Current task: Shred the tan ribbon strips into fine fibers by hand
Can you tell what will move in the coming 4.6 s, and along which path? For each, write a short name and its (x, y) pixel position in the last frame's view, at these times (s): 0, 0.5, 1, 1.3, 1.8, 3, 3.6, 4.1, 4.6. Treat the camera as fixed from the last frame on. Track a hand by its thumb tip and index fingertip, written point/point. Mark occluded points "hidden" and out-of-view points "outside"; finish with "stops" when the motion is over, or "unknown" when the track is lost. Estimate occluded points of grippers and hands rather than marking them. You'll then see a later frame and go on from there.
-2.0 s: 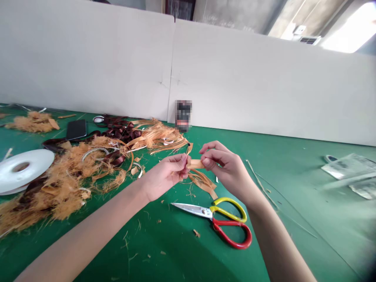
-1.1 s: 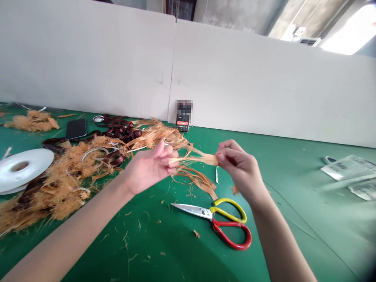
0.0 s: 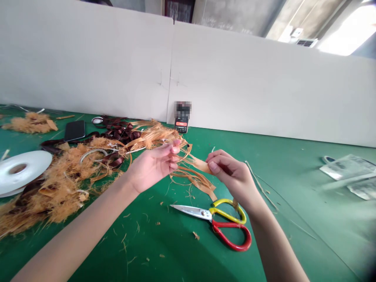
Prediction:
tan ribbon strip with frayed end: (202, 166) (201, 164) (198, 167) (198, 172) (212, 165) (192, 172) (186, 159) (189, 159) (187, 163)
left hand: (175, 147)/(179, 142) (189, 159)/(187, 162) (191, 161)/(190, 166) (183, 160)/(184, 167) (166, 144)/(166, 149) (189, 149)/(186, 144) (188, 145)/(186, 142) (187, 145)/(186, 142) (187, 151)/(190, 147)
right hand: (209, 162)/(210, 172) (211, 163)/(208, 170) (207, 166)/(205, 174) (208, 172)/(203, 180) (217, 164)/(216, 175) (195, 156)/(192, 163) (191, 149)/(185, 147) (190, 145)/(187, 144) (193, 153)/(185, 154)

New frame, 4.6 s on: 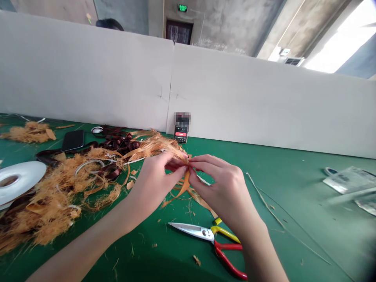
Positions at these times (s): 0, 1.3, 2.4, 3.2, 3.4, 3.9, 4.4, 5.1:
tan ribbon strip with frayed end: (187, 179) (187, 180) (182, 191) (192, 204) (197, 198) (192, 176) (188, 176) (180, 175)
left hand: (186, 166)/(189, 161) (191, 164)/(195, 165) (182, 182)/(188, 186) (150, 149)/(157, 152) (172, 161)/(171, 157) (185, 166)/(187, 166) (183, 163)/(184, 158) (162, 150)/(165, 146)
right hand: (193, 169)/(185, 169) (188, 170)/(190, 159) (178, 196)/(181, 216) (190, 203)/(186, 225) (195, 198)/(183, 210) (190, 179)/(189, 188) (185, 167)/(188, 175) (184, 166)/(184, 170)

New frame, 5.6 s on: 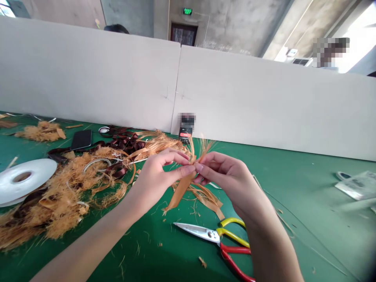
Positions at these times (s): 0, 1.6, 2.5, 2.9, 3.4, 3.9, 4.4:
tan ribbon strip with frayed end: (186, 179) (181, 184) (197, 177) (199, 179) (197, 177) (197, 178) (200, 179)
left hand: (196, 166)/(192, 169) (192, 168)/(190, 170) (198, 177)/(198, 179) (196, 181)/(198, 183) (197, 179)/(195, 184) (197, 180)/(196, 183) (198, 182)/(199, 184)
right hand: (194, 164)/(198, 168) (243, 159)/(242, 163) (207, 182)/(203, 187) (208, 181)/(206, 188) (221, 170)/(222, 175) (212, 180)/(209, 182) (209, 183)/(207, 189)

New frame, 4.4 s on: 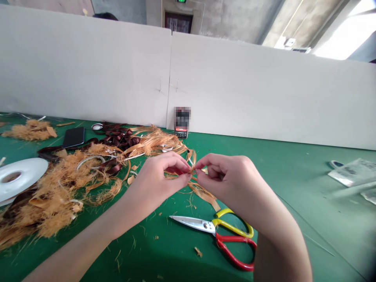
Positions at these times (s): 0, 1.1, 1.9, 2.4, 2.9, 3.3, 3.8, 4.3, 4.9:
tan ribbon strip with frayed end: (192, 172) (193, 173) (186, 176) (192, 172) (186, 171) (179, 180) (189, 166) (183, 177) (184, 175)
left hand: (189, 174)/(191, 176) (190, 174)/(191, 176) (193, 170)/(190, 173) (194, 173)/(191, 179) (188, 169)/(188, 169) (188, 161)/(185, 164) (185, 163)/(188, 172) (188, 161)/(185, 163) (190, 159)/(187, 157)
right hand: (201, 175)/(198, 181) (202, 175)/(200, 183) (206, 164)/(205, 169) (201, 174)/(200, 180) (237, 141)/(238, 147) (195, 178)/(205, 199) (198, 170)/(191, 176) (197, 166)/(194, 171) (190, 157)/(191, 165)

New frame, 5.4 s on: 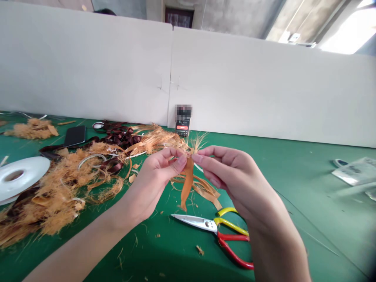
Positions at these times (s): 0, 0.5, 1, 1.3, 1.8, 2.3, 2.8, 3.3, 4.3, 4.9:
tan ribbon strip with frayed end: (189, 172) (178, 170) (192, 164) (193, 164) (194, 165) (195, 168) (187, 182) (173, 194) (176, 215) (178, 209)
left hand: (188, 155)/(187, 161) (187, 152)/(184, 152) (195, 163)/(191, 156) (195, 164)/(193, 156) (196, 166)/(194, 158) (194, 173)/(195, 169) (186, 181)/(187, 179) (164, 193)/(170, 198) (190, 199)/(190, 181) (192, 193)/(186, 195)
right hand: (193, 153)/(197, 164) (218, 143)/(224, 140) (201, 165)/(199, 150) (203, 164)/(202, 148) (207, 163)/(210, 147) (228, 150)/(243, 141) (210, 164)/(227, 163) (234, 191)/(233, 185) (186, 201)/(185, 199) (188, 197)/(189, 195)

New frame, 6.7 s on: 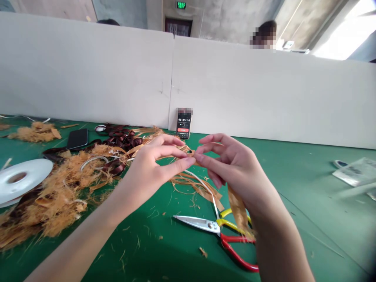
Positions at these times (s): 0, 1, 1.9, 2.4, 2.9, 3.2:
tan ribbon strip with frayed end: (203, 161) (195, 160) (194, 161) (200, 176) (184, 167) (186, 162)
left hand: (194, 157)/(191, 161) (183, 154)/(182, 159) (192, 162)/(190, 167) (185, 153)/(184, 159) (188, 157)/(188, 157) (189, 158)/(187, 160)
right hand: (196, 152)/(201, 145) (193, 154)/(201, 147) (194, 156)/(198, 148) (192, 159)/(194, 151) stops

